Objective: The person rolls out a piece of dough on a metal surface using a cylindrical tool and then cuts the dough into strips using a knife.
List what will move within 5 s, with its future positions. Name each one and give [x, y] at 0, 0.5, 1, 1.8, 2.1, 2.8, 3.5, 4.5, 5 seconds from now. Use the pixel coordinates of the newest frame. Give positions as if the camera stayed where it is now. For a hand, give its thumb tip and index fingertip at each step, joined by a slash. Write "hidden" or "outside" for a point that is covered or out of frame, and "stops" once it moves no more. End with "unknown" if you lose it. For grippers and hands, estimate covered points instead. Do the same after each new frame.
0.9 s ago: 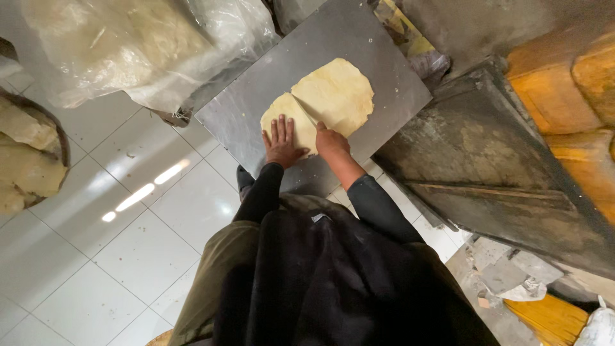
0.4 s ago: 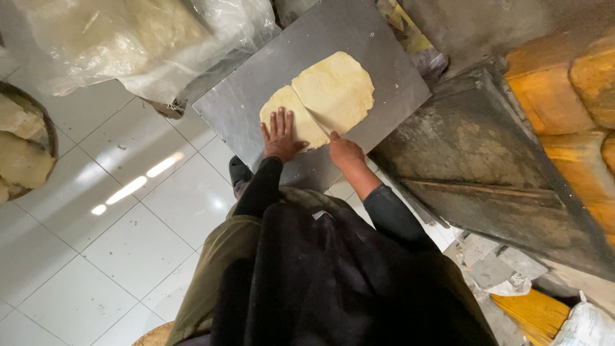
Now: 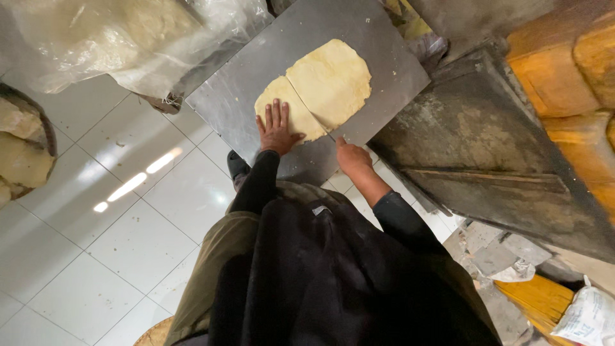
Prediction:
kitchen knife with metal blade: [330, 136] [330, 140] [328, 128] [302, 92] [335, 135] [336, 80] [328, 72] [354, 112] [354, 116]
left hand: [305, 135]/[283, 103] [314, 135]/[284, 103] [316, 135]/[285, 100] [315, 135]/[285, 101] [316, 134]/[286, 101] [334, 127]/[310, 91] stops
right hand: [344, 149]/[344, 145] [341, 157]/[343, 152] [338, 147]/[340, 142] [314, 116]/[315, 109] [349, 157]/[349, 150] [343, 102]/[346, 93] [339, 91]/[340, 87] [364, 132]/[366, 128] [363, 136]/[366, 133]

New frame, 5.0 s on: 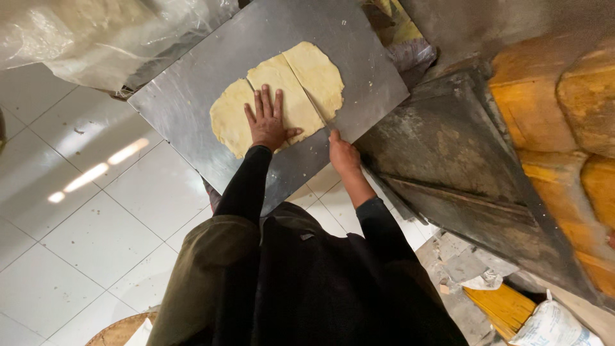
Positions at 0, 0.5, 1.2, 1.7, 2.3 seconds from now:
kitchen knife with metal blade: [322, 117] [315, 102] [344, 143] [308, 132] [279, 13]
left hand: [302, 133]/[276, 91] [302, 128]/[275, 87] [299, 113]/[274, 77] [225, 96]/[210, 71] [222, 118]/[210, 84]
right hand: [330, 139]/[334, 136] [324, 125]/[327, 122] [355, 164]/[358, 159] [310, 142]/[324, 131] [246, 38]/[272, 25]

